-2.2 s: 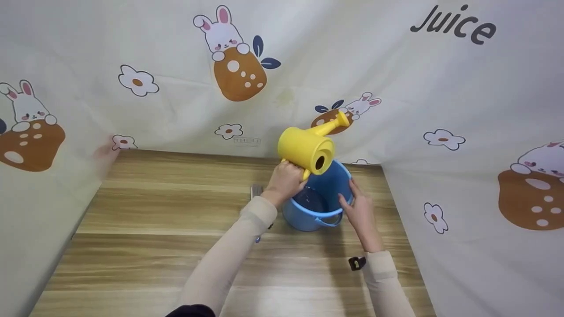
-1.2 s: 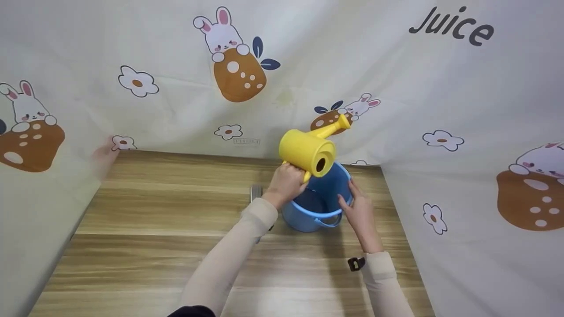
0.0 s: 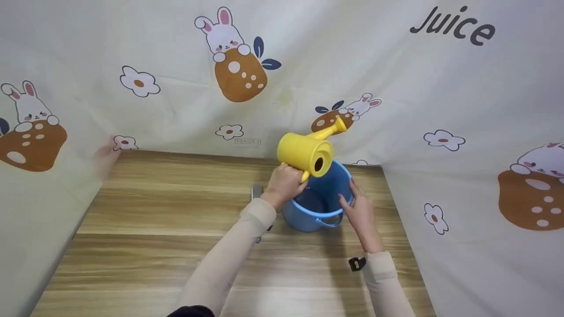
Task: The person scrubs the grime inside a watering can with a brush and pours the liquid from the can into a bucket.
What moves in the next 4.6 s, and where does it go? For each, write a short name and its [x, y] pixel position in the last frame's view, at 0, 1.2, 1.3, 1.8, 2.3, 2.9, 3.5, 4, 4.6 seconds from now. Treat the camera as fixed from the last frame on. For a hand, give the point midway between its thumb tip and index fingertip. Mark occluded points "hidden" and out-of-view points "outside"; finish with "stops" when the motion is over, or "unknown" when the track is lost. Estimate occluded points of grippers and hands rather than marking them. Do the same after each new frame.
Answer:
yellow watering can: [305, 152] [302, 149] [301, 149] [295, 146] [286, 144] [273, 143] [258, 148] [247, 155] [228, 167]
left hand: [299, 183] [297, 179] [297, 178] [291, 175] [279, 170] [268, 168] [254, 169] [244, 174] [225, 182]

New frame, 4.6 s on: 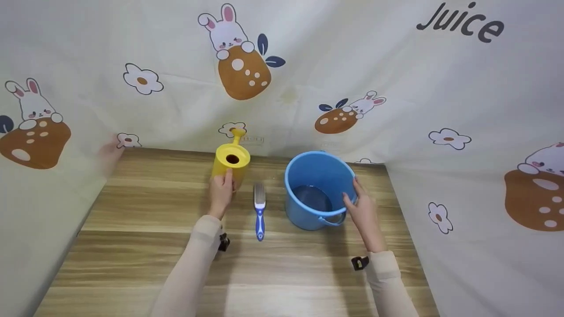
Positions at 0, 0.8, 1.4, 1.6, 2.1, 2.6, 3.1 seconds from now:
yellow watering can: [231, 165] [210, 175] [204, 178] [203, 179] [201, 183] stops
left hand: [228, 180] [208, 189] [204, 194] [202, 195] [202, 202] stops

